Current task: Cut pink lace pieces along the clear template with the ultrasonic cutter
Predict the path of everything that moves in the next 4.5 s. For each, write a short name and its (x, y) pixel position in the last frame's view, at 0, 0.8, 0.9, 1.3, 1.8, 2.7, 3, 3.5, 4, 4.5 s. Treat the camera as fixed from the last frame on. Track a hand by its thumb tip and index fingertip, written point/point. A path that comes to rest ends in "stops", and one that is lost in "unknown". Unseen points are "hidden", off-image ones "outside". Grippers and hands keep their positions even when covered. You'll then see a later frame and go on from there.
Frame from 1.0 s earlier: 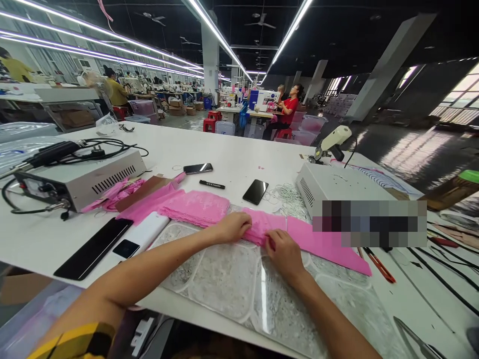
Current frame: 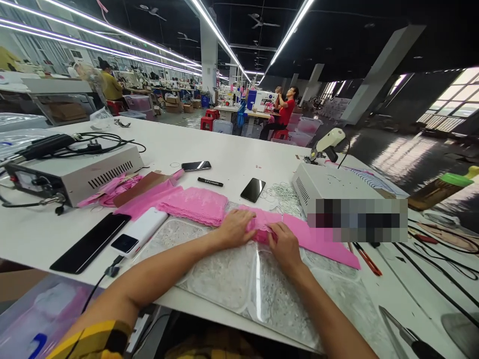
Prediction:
pink lace piece: (263, 227) (241, 263) (236, 266) (226, 286) (220, 276) (247, 270) stops
pink lace piece: (265, 225) (240, 248) (236, 252) (231, 253) (262, 237) (317, 279) (310, 273) (314, 261) (308, 291) (317, 300)
left hand: (256, 229)/(254, 218) (207, 250)/(216, 250) (203, 257)/(211, 258) (199, 269)/(204, 271) (193, 270)/(196, 271) (292, 277)/(287, 268) (291, 266)/(288, 271) (284, 245)/(281, 249) (271, 269)/(272, 270) (297, 316)/(304, 296)
right hand: (269, 230)/(264, 226) (268, 284)/(252, 281) (262, 293)/(247, 292) (240, 261)/(234, 255) (266, 225)/(268, 230) (338, 279)/(334, 272) (316, 259)/(310, 251) (352, 261)/(347, 264) (366, 318)/(362, 326) (361, 322)/(360, 329)

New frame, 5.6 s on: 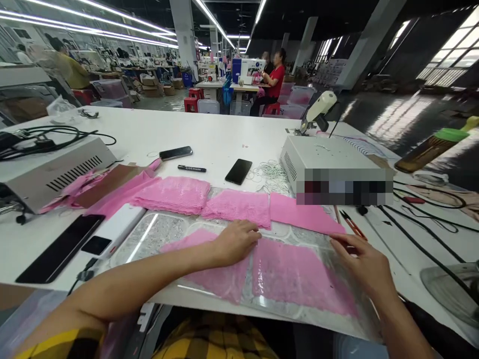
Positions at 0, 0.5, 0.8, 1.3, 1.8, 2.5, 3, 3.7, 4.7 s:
plain pink mesh piece: hidden (297, 211) (302, 212) (307, 213) (308, 214) (309, 216) (305, 269) (305, 272) (315, 280)
plain pink mesh piece: hidden (296, 210) (302, 211) (307, 212) (309, 213) (310, 216) (304, 268) (306, 271) (218, 261)
left hand: (259, 244)/(263, 243) (279, 223)/(277, 222) (284, 222)/(284, 214) (296, 225)/(291, 217) (303, 219)/(298, 221) (299, 222)/(296, 226) (292, 297)/(287, 293) (307, 303)/(303, 284) (204, 253)/(194, 262)
right hand: (336, 242)/(333, 241) (310, 223)/(312, 228) (312, 220)/(314, 228) (314, 217)/(319, 229) (310, 214)/(316, 225) (324, 230)/(318, 231) (334, 303)/(321, 302) (329, 288)/(314, 280) (234, 279)/(235, 278)

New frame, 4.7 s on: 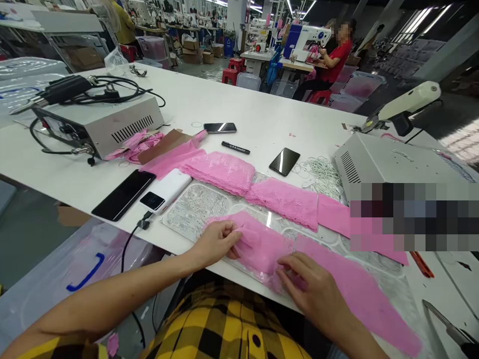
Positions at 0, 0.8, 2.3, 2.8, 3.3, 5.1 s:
plain pink mesh piece: (258, 244) (270, 220) (253, 244) (242, 231) stops
black handheld ultrasonic cutter: (460, 343) (460, 343) (460, 343) (460, 343) (460, 343) outside
left hand: (251, 234)/(238, 239) (247, 201)/(245, 204) (259, 256)/(274, 248) (320, 275)/(330, 273) (310, 277)/(324, 267) (357, 308)/(379, 307)
right hand: (280, 267)/(279, 266) (302, 239)/(291, 231) unknown

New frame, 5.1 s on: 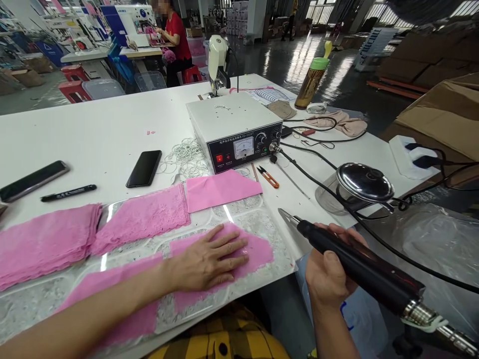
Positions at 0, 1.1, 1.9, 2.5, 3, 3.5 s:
black handheld ultrasonic cutter: (358, 264) (372, 289) (366, 287) (362, 285) (362, 287) (363, 290)
right hand: (334, 246)/(353, 224) (396, 291)/(375, 268) (384, 290)/(368, 268) (384, 299)/(365, 266) (378, 299)/(361, 270) (384, 301)/(367, 270)

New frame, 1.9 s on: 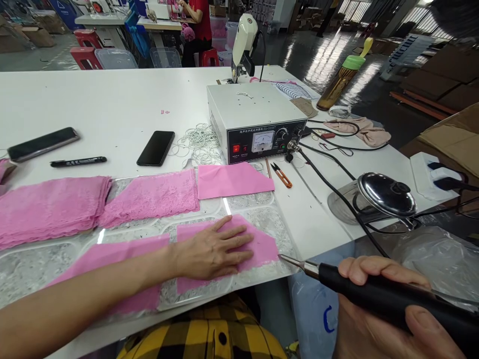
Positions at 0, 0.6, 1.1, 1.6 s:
right hand: (406, 303)/(388, 280) (404, 312)/(387, 277) (397, 311)/(383, 281) (404, 314)/(390, 281)

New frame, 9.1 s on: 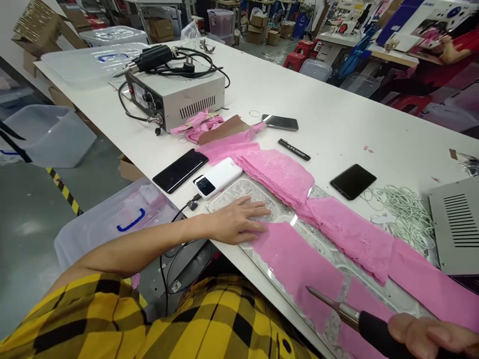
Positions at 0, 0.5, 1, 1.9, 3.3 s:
black handheld ultrasonic cutter: hidden hidden hidden outside (342, 272)
left hand: (257, 239)/(266, 234) (261, 244)/(271, 240) (240, 222)/(253, 226) (227, 215)/(244, 234) (228, 221)/(240, 235)

